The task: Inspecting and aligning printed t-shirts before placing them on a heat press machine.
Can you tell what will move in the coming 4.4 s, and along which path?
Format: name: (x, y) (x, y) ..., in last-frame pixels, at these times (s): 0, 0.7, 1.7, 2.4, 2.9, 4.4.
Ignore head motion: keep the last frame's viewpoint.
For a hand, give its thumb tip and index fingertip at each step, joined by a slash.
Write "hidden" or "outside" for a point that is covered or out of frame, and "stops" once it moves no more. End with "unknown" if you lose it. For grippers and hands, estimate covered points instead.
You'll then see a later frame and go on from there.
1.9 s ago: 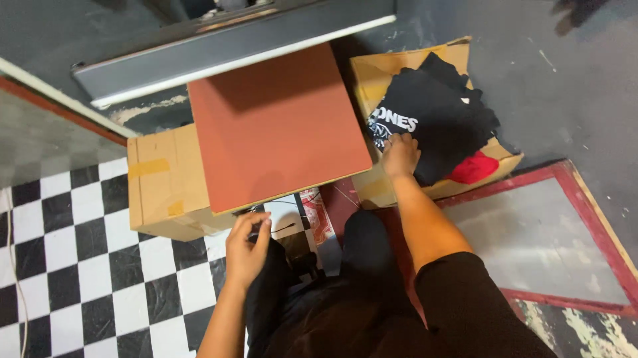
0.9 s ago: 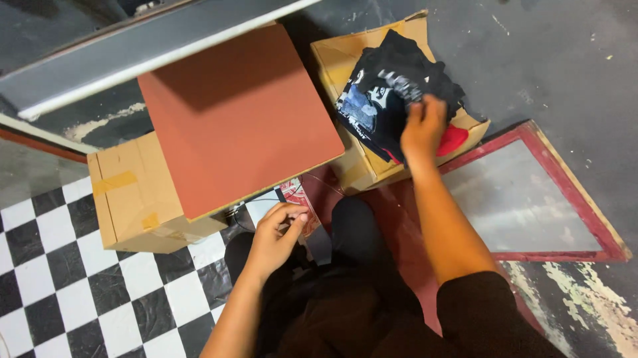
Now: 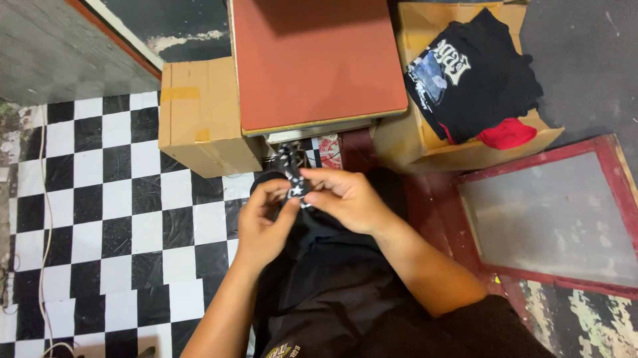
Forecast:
black Ramones t-shirt: (299, 214) (308, 185) (325, 148) (273, 157) (259, 186) (308, 133)
red heat press lower platen: (319, 52) (319, 52) (319, 52) (306, 54) (301, 85) (307, 48)
left hand: (296, 202)/(291, 186) (296, 175)/(301, 177) (290, 143)/(281, 136) (255, 132)/(247, 135) (248, 169)/(238, 166) (255, 135)/(264, 124)
right hand: (312, 196)/(303, 175) (319, 189)/(317, 166) (365, 106)/(362, 101) (384, 115)/(402, 97) (386, 148)/(398, 135) (327, 140)/(333, 117)

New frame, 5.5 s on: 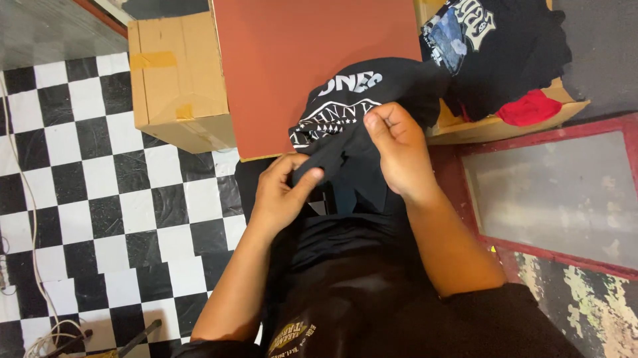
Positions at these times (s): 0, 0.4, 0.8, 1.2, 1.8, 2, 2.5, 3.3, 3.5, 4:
black Ramones t-shirt: (354, 124) (358, 117) (350, 116) (351, 109) (333, 93) (333, 87) (332, 103) (326, 93) (327, 90) (331, 93)
left hand: (316, 172)/(313, 168) (281, 162)/(279, 155) (269, 147)/(276, 146) (273, 127)/(279, 112) (216, 69)/(207, 44) (307, 142)/(297, 118) (227, 123)/(232, 104) (333, 161)/(325, 142) (327, 154)/(326, 149) (305, 149)/(291, 130)
right hand: (371, 121)/(367, 126) (366, 158)/(365, 146) (383, 128)/(392, 97) (326, 168)/(336, 123) (373, 123)/(373, 122) (387, 92)/(386, 101) (355, 162)/(369, 117) (366, 99)/(364, 86) (378, 87)/(374, 67) (323, 143)/(320, 119)

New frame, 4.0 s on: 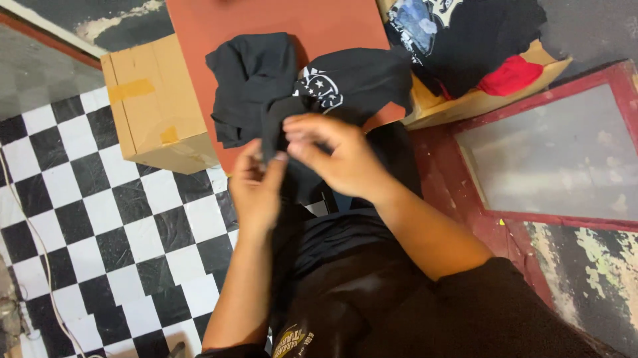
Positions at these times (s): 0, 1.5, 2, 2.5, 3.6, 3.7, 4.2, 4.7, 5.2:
black Ramones t-shirt: (299, 99) (268, 116) (282, 113) (271, 119) (275, 151) (269, 153) (261, 107) (311, 66) (313, 76)
left hand: (282, 158)/(267, 140) (259, 144)/(268, 125) (258, 138)/(249, 119) (266, 147)/(258, 129) (264, 156)/(258, 149) (263, 161)/(258, 154) (276, 175)/(268, 160) (240, 139)/(236, 129) (251, 168)/(244, 158)
right hand: (297, 150)/(290, 127) (305, 167)/(298, 118) (331, 108)/(334, 101) (313, 142)/(315, 122) (302, 163)/(283, 99) (289, 165)/(271, 95) (322, 64)/(299, 92) (346, 125)/(352, 118) (344, 104)/(345, 87)

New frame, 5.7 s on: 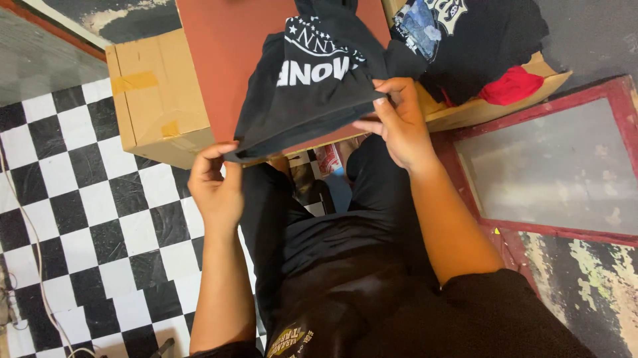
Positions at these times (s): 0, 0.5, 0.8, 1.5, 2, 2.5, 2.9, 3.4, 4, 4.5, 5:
black Ramones t-shirt: (319, 72) (321, 72) (320, 76) (317, 82) (319, 90) (313, 88) stops
left hand: (236, 154)/(232, 146) (222, 150)/(214, 140) (238, 154)/(231, 142) (238, 157)/(230, 148) (267, 182)/(252, 160) (258, 168)/(249, 151) (248, 171)/(238, 161) (238, 171)/(228, 163) (237, 171)/(229, 169) (248, 161)/(235, 150) (253, 158)/(246, 146)
right hand: (379, 99)/(381, 90) (366, 118)/(383, 91) (386, 108)/(386, 96) (379, 124)/(382, 106) (392, 130)/(398, 120) (395, 125)/(402, 108) (392, 135)/(388, 129) (391, 135)/(391, 124) (394, 138)/(397, 133) (390, 135)/(392, 125) (376, 141)/(380, 127)

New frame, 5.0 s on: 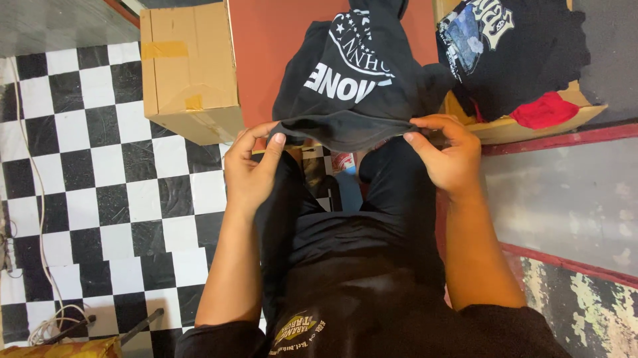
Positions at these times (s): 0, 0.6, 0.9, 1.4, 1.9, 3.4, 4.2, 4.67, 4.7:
black Ramones t-shirt: (357, 72) (354, 73) (349, 71) (347, 75) (350, 72) (351, 85) (336, 77) stops
left hand: (283, 137)/(277, 124) (253, 128)/(245, 121) (242, 129)/(232, 123) (244, 125)/(236, 114) (248, 127)/(240, 114) (278, 88)/(266, 71) (293, 144)/(274, 138) (276, 142)/(269, 132) (265, 138)/(258, 128)
right hand: (408, 138)/(415, 124) (414, 134)/(416, 124) (407, 139)/(407, 130) (399, 156)/(399, 150) (404, 144)/(407, 131) (339, 182)/(336, 175) (332, 94)/(339, 82) (392, 71)/(399, 47) (397, 72)/(404, 49)

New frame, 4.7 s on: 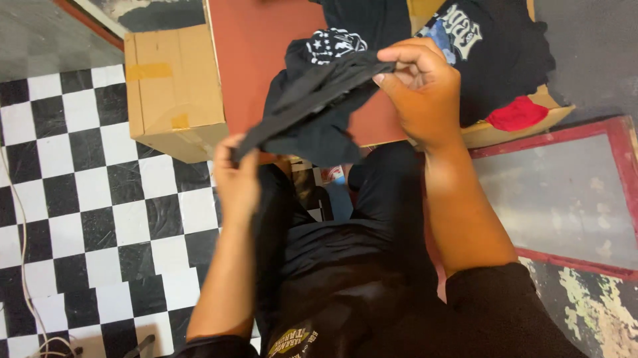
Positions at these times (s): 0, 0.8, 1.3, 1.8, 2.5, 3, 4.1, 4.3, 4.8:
black Ramones t-shirt: (321, 87) (317, 76) (291, 146) (304, 139) (322, 157) (328, 154) (323, 162) (323, 162) (321, 157)
left hand: (255, 148)/(247, 138) (248, 129)/(243, 121) (173, 94)/(172, 91) (224, 101)/(228, 102) (264, 135)/(263, 129) (304, 144)/(305, 127) (309, 145)/(313, 134) (305, 144)/(312, 133) (300, 141)/(301, 130)
right hand: (377, 79)/(382, 57) (332, 85)/(332, 74) (358, 133)/(358, 120) (380, 75)/(385, 67) (382, 122)/(381, 112) (359, 135)/(367, 113) (335, 150)/(343, 129) (334, 150)/(343, 128) (344, 145)/(355, 119)

